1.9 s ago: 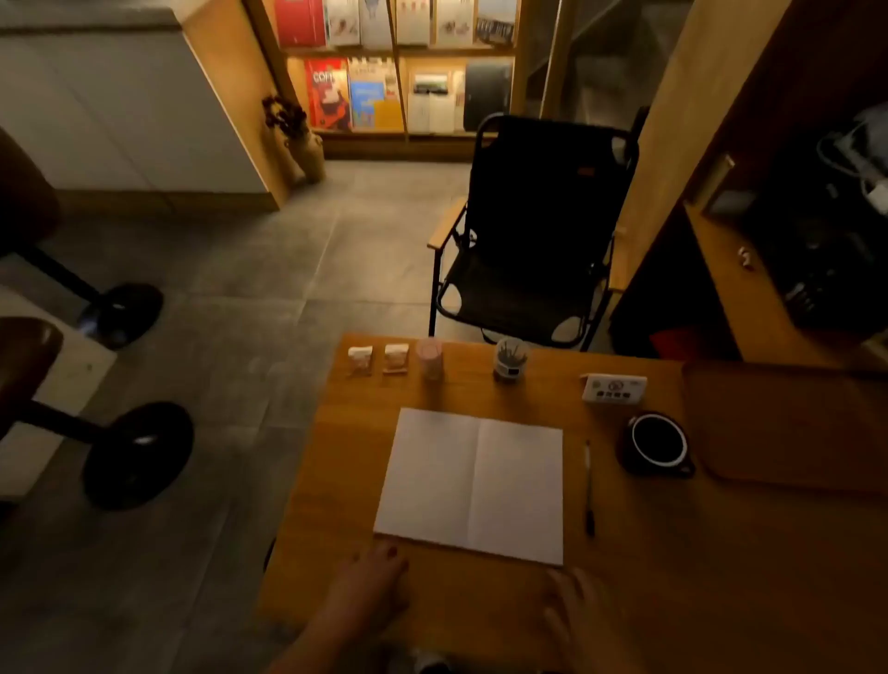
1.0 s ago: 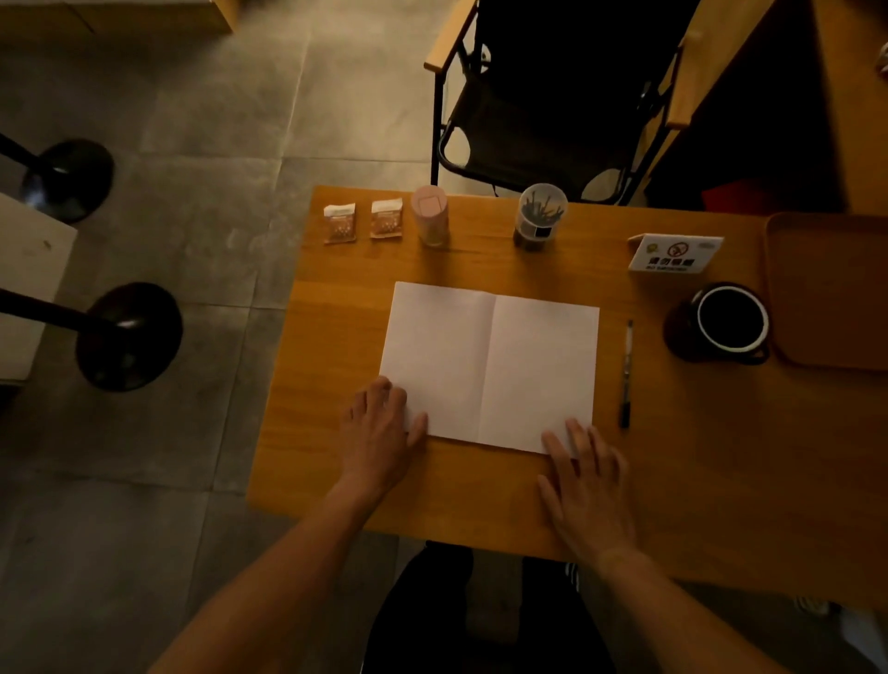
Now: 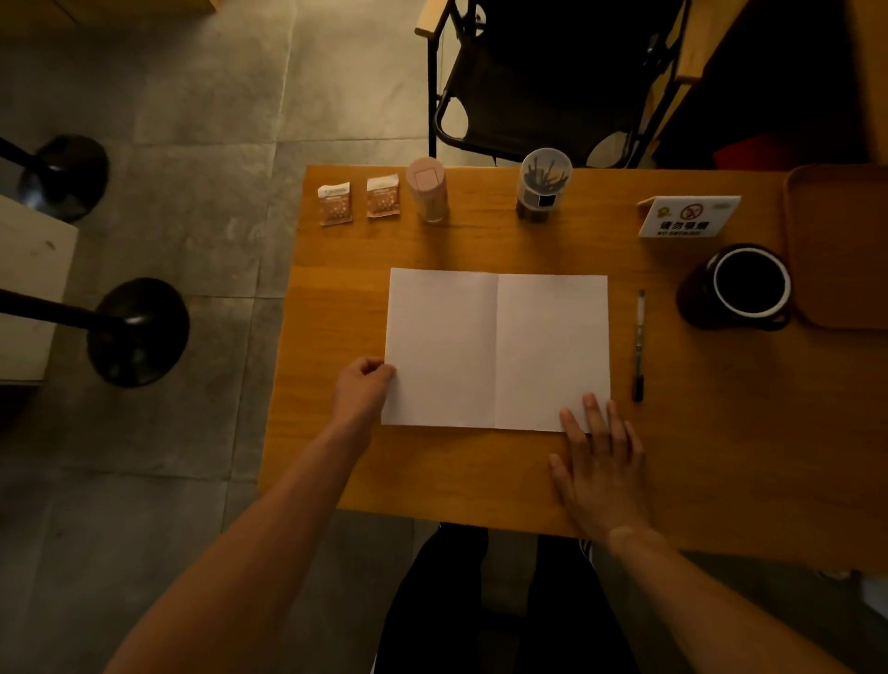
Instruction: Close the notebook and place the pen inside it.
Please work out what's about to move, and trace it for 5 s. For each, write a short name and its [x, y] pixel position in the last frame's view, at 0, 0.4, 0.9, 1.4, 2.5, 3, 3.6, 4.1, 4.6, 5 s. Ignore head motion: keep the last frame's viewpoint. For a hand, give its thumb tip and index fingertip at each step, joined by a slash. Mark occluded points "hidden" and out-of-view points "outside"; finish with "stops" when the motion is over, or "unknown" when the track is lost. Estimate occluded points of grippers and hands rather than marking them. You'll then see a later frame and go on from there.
red and white notebook: [497, 350] [493, 349] [545, 346] [540, 356] [546, 373] [554, 369] stops
black pen: [640, 346] [640, 346] [640, 346] [640, 346] [651, 251] [572, 230] [555, 259] hidden hidden hidden
left hand: [391, 363]/[391, 364] [411, 356]/[410, 354] [584, 375]/[565, 367] [612, 372]/[584, 359] [515, 325]/[519, 282] [521, 321]/[531, 280] [529, 297]/[522, 273] [531, 282]/[519, 274] [534, 273]/[531, 275] [531, 273]/[530, 278]
right hand: [554, 451]/[569, 413] [543, 459]/[555, 414] [571, 484]/[570, 424] [625, 435]/[627, 415] [650, 227]/[642, 244] [568, 221]/[583, 191] [556, 214]/[557, 228] [514, 251]/[526, 258] [518, 235]/[523, 249] [524, 235]/[531, 250]

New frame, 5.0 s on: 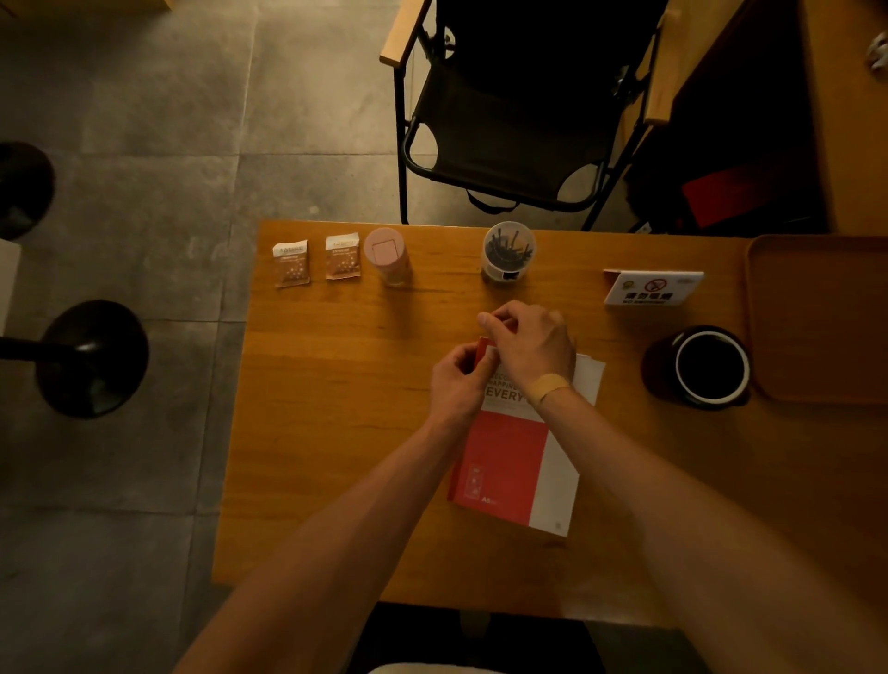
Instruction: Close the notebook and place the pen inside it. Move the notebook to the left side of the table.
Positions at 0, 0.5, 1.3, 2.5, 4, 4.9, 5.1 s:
red and white notebook: [526, 442] [521, 451] [471, 476] [287, 502] [286, 440] [285, 430] [285, 430]
black pen: hidden [476, 343] [368, 359] [191, 409] [204, 365] [213, 366] [213, 366]
left hand: [495, 351]/[495, 352] [486, 369]/[481, 365] [404, 446]/[395, 423] [224, 505]/[229, 487] [246, 521]/[237, 471] [284, 584]/[301, 555] [318, 610]/[333, 570]
right hand: [486, 314]/[495, 324] [555, 416]/[573, 375] [525, 499]/[528, 447] [326, 512]/[339, 487] [309, 522]/[323, 461] [381, 580]/[396, 545] [427, 605]/[442, 587]

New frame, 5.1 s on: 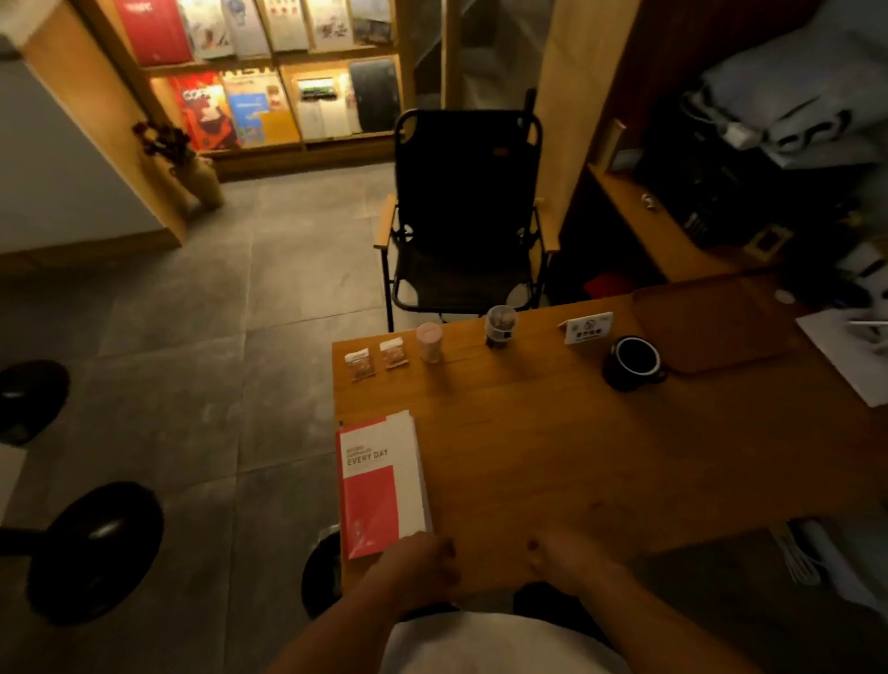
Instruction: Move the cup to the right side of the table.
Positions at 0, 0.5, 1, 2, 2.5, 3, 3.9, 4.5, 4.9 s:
black mug: [633, 363] [633, 363] [633, 363] [622, 362] [605, 366] [604, 360] [665, 382] [667, 391] [662, 397]
left hand: [458, 569]/[455, 552] [537, 550]/[531, 532] [629, 512]/[615, 494] [673, 409]/[677, 387] [655, 391]/[658, 377] [662, 374]/[652, 371] [657, 378]/[657, 390] [656, 386]/[660, 397] [650, 392]/[654, 403]
right hand: [530, 551]/[534, 549] [638, 563]/[631, 556] [747, 530]/[734, 525] [691, 470]/[713, 425] [681, 454]/[703, 424] [683, 452]/[707, 420] [687, 447]/[708, 419] [679, 452]/[705, 421] [679, 452]/[704, 421]

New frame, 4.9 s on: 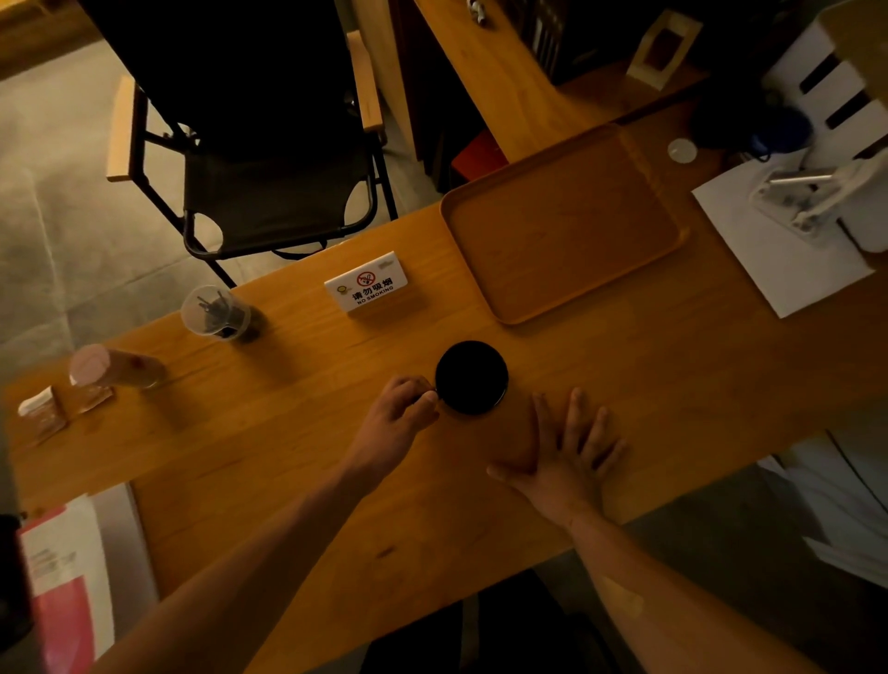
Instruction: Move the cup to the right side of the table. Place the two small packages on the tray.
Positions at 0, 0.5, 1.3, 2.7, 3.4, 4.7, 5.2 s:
black mug: [472, 378] [470, 379] [468, 381] [702, 278] [702, 279] [709, 273] [709, 273]
left hand: [434, 393]/[441, 408] [433, 390]/[427, 399] [435, 398]/[440, 412] [696, 273]/[692, 296] [699, 272]/[700, 290] [437, 497]/[427, 481] unknown
right hand: [487, 466]/[540, 393] [487, 466]/[541, 396] [493, 468]/[538, 398] [688, 370]/[715, 331] [685, 371]/[714, 331] [540, 444]/[534, 426] unknown

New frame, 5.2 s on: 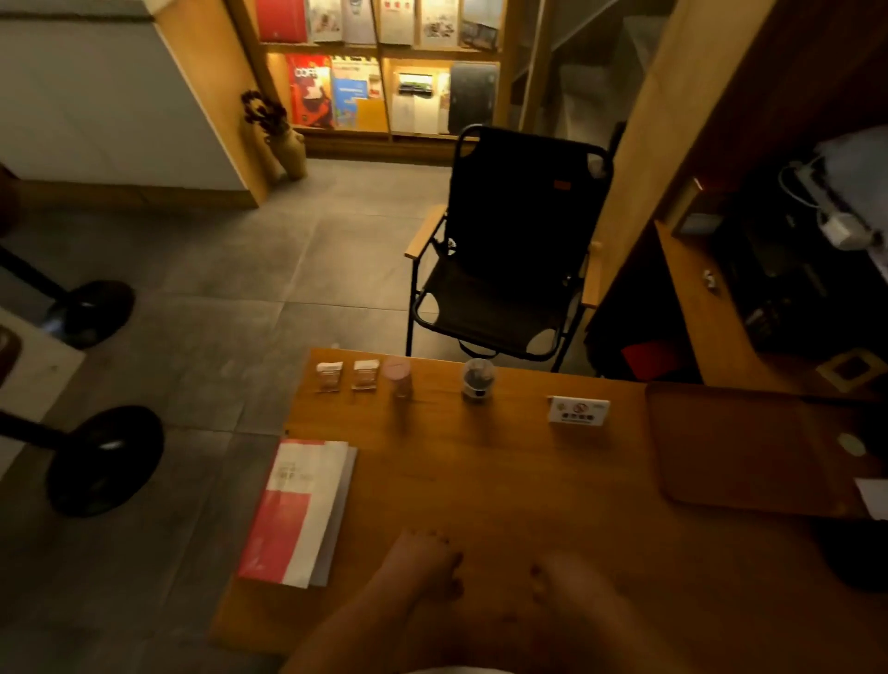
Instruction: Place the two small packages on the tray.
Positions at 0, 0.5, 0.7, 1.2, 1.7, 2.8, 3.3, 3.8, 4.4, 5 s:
small brown and white packet: [329, 375] [329, 375] [329, 375] [329, 375] [332, 377] [330, 380] [319, 386] [315, 400] [433, 455] [561, 487]
small brown and white packet: [365, 374] [365, 374] [365, 374] [365, 374] [362, 376] [352, 378] [338, 374] [373, 390] [504, 461] [657, 526]

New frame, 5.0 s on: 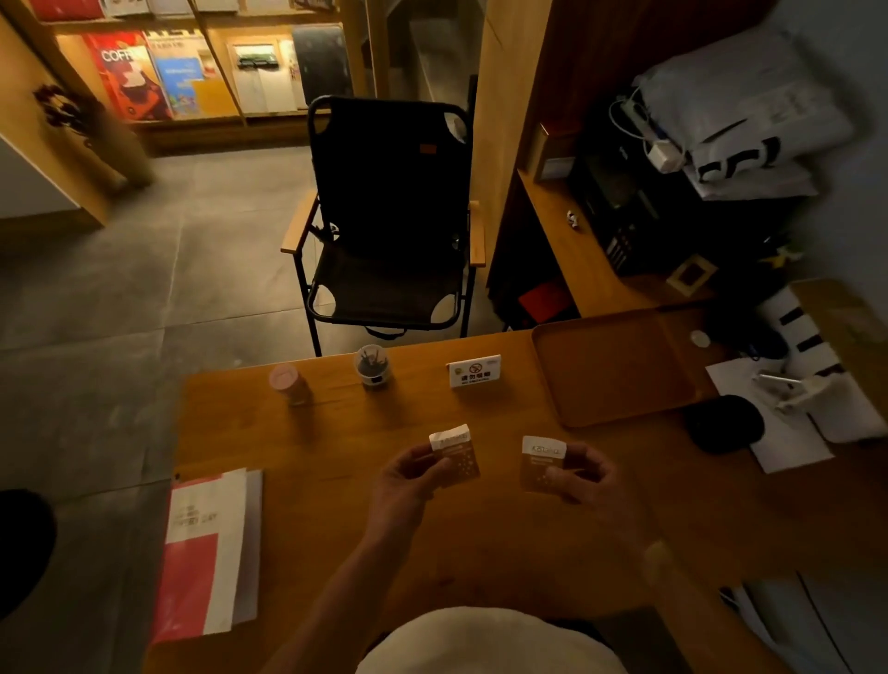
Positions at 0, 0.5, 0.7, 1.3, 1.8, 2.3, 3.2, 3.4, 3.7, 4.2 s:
small brown and white packet: [454, 454] [587, 430] [609, 428] [588, 387] [560, 357] [557, 352] [564, 348] [559, 343] [555, 337] [554, 337]
small brown and white packet: [541, 464] [641, 431] [653, 425] [621, 387] [591, 356] [585, 353] [589, 349] [586, 345] [582, 339] [579, 337]
left hand: [451, 465]/[447, 442] [574, 445]/[568, 424] [593, 440]/[586, 423] [577, 396]/[574, 386] [555, 356]/[548, 350] [550, 349]/[538, 343] [580, 388]/[563, 358] [579, 379]/[560, 351] stops
right hand: [550, 472]/[553, 449] [648, 436]/[646, 413] [662, 430]/[660, 409] [629, 388]/[626, 377] [598, 353]/[597, 344] [591, 349]/[591, 340] [588, 381]/[586, 354] [585, 375]/[583, 348] [582, 369]/[579, 342] [579, 369]/[576, 341]

